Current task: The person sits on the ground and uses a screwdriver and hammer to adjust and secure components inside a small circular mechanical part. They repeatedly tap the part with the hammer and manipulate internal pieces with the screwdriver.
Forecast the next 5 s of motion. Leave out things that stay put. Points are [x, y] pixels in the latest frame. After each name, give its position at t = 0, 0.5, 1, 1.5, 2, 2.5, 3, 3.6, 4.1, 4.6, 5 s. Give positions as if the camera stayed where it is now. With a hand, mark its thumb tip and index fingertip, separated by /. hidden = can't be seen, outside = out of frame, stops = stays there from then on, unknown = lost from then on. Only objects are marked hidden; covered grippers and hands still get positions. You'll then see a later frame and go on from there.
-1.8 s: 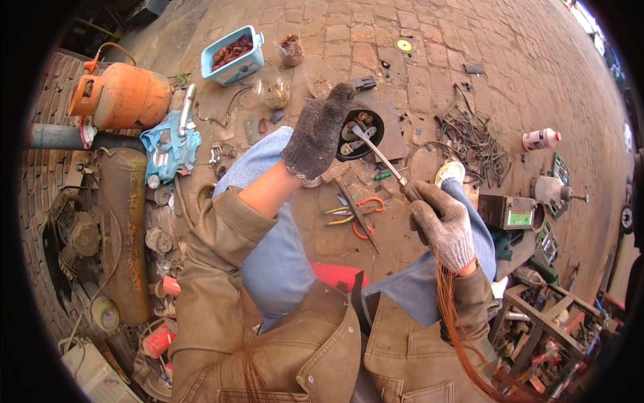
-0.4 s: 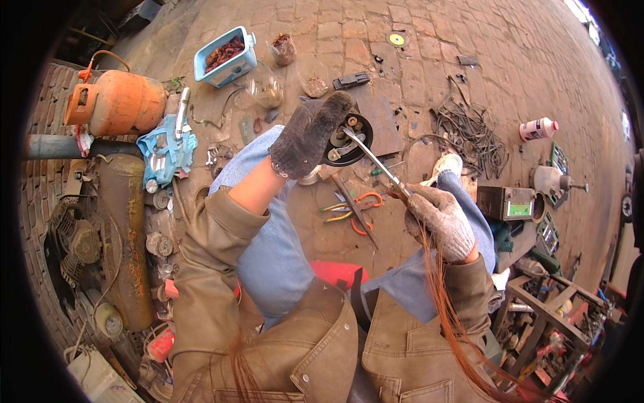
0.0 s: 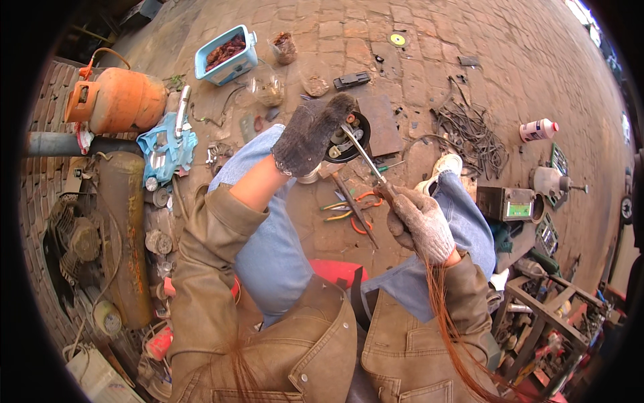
round black mechanical housing with metal contacts: [345, 137] [353, 131] [357, 116] [335, 115] [314, 104] [304, 97] [326, 115] [404, 246] [401, 249] [396, 251] [391, 229]
long flathead screwdriver with brown handle: [381, 179] [381, 168] [387, 163] [381, 155] [353, 148] [336, 152] [364, 143] [431, 165] [420, 166] [424, 169] [455, 156]
left hand: [334, 124]/[353, 102] [335, 86]/[351, 97] [366, 138]/[365, 103] [344, 123]/[342, 97] [315, 76]/[343, 97] [290, 68]/[328, 87] [315, 79]/[350, 101] [386, 217]/[397, 212] [386, 226]/[402, 215] [393, 238]/[411, 228] [375, 221]/[393, 204]
right hand: [396, 199]/[383, 190] [386, 192]/[382, 175] [398, 188]/[392, 169] [390, 188]/[390, 170] [357, 184]/[362, 161] [347, 181]/[352, 160] [364, 180]/[374, 157] [421, 211]/[414, 201] [400, 215]/[400, 196] [400, 216]/[408, 203] [414, 203]/[424, 180]

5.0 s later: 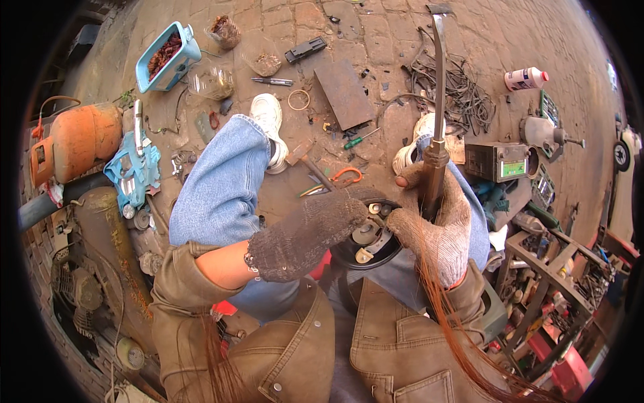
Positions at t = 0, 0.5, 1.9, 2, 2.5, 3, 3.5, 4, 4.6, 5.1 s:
round black mechanical housing with metal contacts: [366, 235] [366, 215] [366, 204] [366, 203] [364, 203] [365, 204] [367, 205] [369, 204] [359, 196] [313, 162]
long flathead screwdriver with brown handle: [438, 143] [441, 161] [427, 132] [426, 131] [425, 128] [428, 127] [432, 125] [430, 118] [418, 118] [375, 143]
left hand: [345, 235]/[366, 205] [377, 209]/[384, 188] [350, 212]/[358, 187] [349, 214]/[358, 193] [365, 190]/[373, 177] [376, 209]/[375, 176] [368, 235]/[377, 166] [370, 252]/[382, 161] [369, 252]/[358, 157] [329, 206]/[311, 113]
right hand: [387, 214]/[399, 177] [389, 219]/[404, 183] [409, 190]/[396, 168] [408, 189]/[396, 165] [405, 193]/[394, 162] [405, 191]/[398, 166] [409, 185]/[402, 156] [402, 165]/[401, 147] [393, 168]/[389, 150] [391, 190]/[392, 155]

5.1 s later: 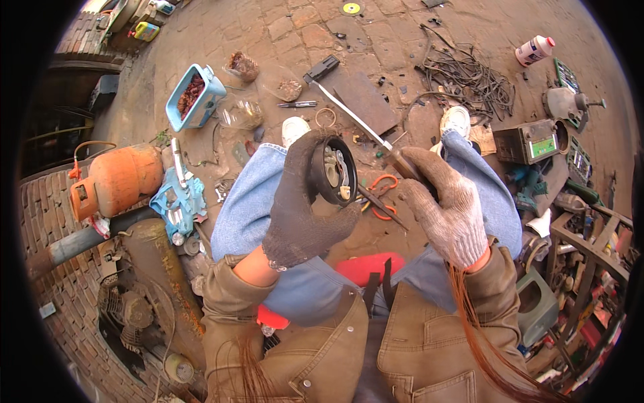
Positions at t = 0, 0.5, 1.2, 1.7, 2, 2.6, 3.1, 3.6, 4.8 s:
round black mechanical housing with metal contacts: [332, 171] [280, 157] [291, 155] [288, 168] [291, 170] [285, 158] [284, 162] [299, 171] [247, 165]
long flathead screwdriver with brown handle: [384, 145] [354, 184] [348, 190] [358, 196] [369, 196] [357, 192] [350, 196] [353, 198] [327, 205]
left hand: [353, 208]/[323, 129] [315, 173]/[262, 128] [309, 177]/[274, 126] [304, 191]/[277, 133] [310, 189]/[284, 134] [314, 174]/[275, 124] [306, 178]/[273, 131] [312, 184]/[308, 146] [244, 160]/[234, 133]
right hand: [406, 185]/[404, 153] [390, 217]/[385, 184] [377, 222]/[377, 186] [387, 229]/[388, 196] [400, 226]/[394, 193] [392, 225]/[384, 187] [384, 229]/[379, 196] [381, 228]/[381, 206] [352, 230]/[339, 210]

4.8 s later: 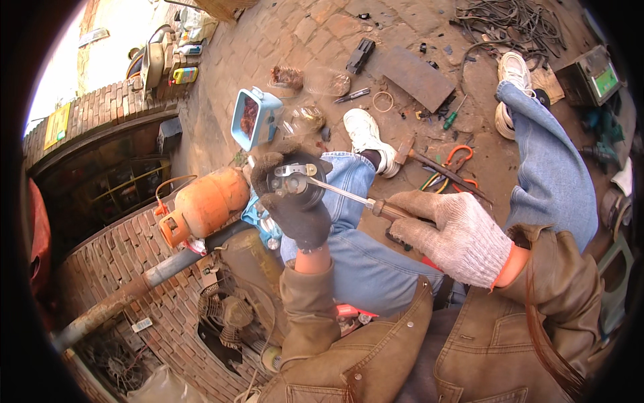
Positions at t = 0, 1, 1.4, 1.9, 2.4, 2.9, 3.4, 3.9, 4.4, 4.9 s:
round black mechanical housing with metal contacts: [293, 180] [280, 156] [286, 148] [291, 144] [286, 141] [276, 151] [278, 150] [282, 147] [285, 144] [358, 152]
long flathead screwdriver with brown handle: [370, 205] [353, 195] [360, 185] [360, 186] [348, 197] [354, 185] [351, 190] [351, 188] [356, 167] [361, 143]
left hand: [288, 178]/[275, 155] [253, 157]/[262, 129] [265, 133]/[272, 117] [267, 132]/[278, 116] [259, 133]/[279, 115] [243, 139]/[260, 119] [243, 142]/[261, 120] [251, 140]/[269, 115] [247, 142]/[264, 119] [324, 135]/[344, 117]
right hand: [397, 227]/[387, 206] [378, 212]/[368, 203] [392, 215]/[389, 212] [394, 212]/[392, 220] [375, 219]/[368, 216] [380, 203]/[375, 202] [381, 208]/[377, 211] [374, 201]/[370, 214] [384, 195]/[379, 176] [368, 181]/[376, 154]

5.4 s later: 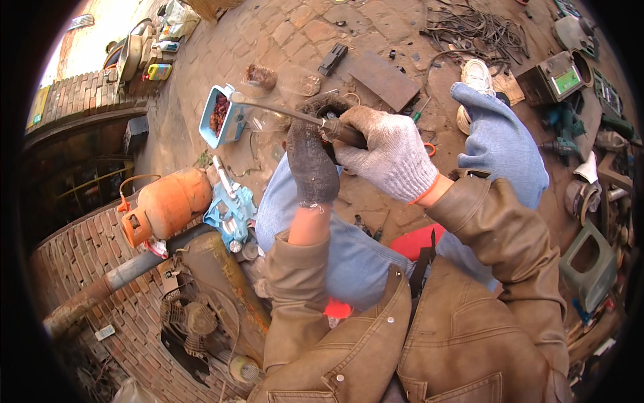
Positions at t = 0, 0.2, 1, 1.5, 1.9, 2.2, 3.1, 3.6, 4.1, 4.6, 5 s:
round black mechanical housing with metal contacts: [331, 129] [336, 127] [358, 130] [351, 112] [291, 112] [260, 127] hidden hidden [247, 132] [247, 132] [252, 122]
long flathead screwdriver with brown handle: [322, 123] [341, 97] [382, 83] [384, 72] [356, 122] [339, 145] [318, 148] [319, 152] [319, 154] [311, 160] [312, 159]
left hand: [314, 121]/[317, 103] [332, 117]/[324, 95] [350, 119]/[362, 109] [316, 104]/[330, 85] [257, 118]/[265, 101] [230, 133]/[231, 110] unknown
right hand: [335, 146]/[346, 131] [343, 133]/[354, 128] [365, 122]/[364, 132] [379, 105]/[378, 107] [375, 153]/[362, 130] [364, 160]/[351, 135] [346, 173]/[338, 142] [342, 179]/[338, 149] [343, 180]/[341, 152] [333, 177]/[324, 175] [333, 184]/[325, 172]

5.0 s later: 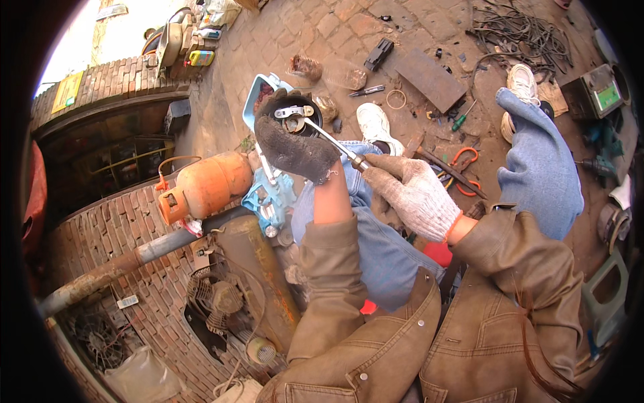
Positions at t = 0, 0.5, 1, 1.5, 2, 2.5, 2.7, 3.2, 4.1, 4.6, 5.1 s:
round black mechanical housing with metal contacts: [296, 117] [315, 109] [316, 112] [329, 109] [315, 105] [341, 111] [354, 120] [383, 123] [367, 117] [341, 119] [345, 126]
long flathead screwdriver with brown handle: [354, 158] [369, 144] [367, 135] [373, 137] [380, 130] [407, 80] [394, 90] [416, 92] [404, 90] [399, 133] [396, 140]
left hand: [264, 115]/[276, 93] [285, 100]/[303, 87] [284, 98]/[299, 91] [298, 92]/[311, 88] [271, 101]/[295, 82] [333, 97]/[345, 87] [307, 100]/[331, 82] [337, 101]/[379, 87] [326, 103]/[365, 91] [302, 105]/[339, 92] [323, 108]/[341, 97]
right hand: [373, 185]/[367, 172] [379, 168]/[383, 144] [380, 160]/[380, 132] [377, 152]/[382, 151] [385, 143]/[394, 145] [398, 117]/[403, 117] [385, 125]/[395, 118] [398, 126]/[397, 129] [402, 121]/[407, 117] [418, 149]/[421, 130] [411, 157]/[418, 141]

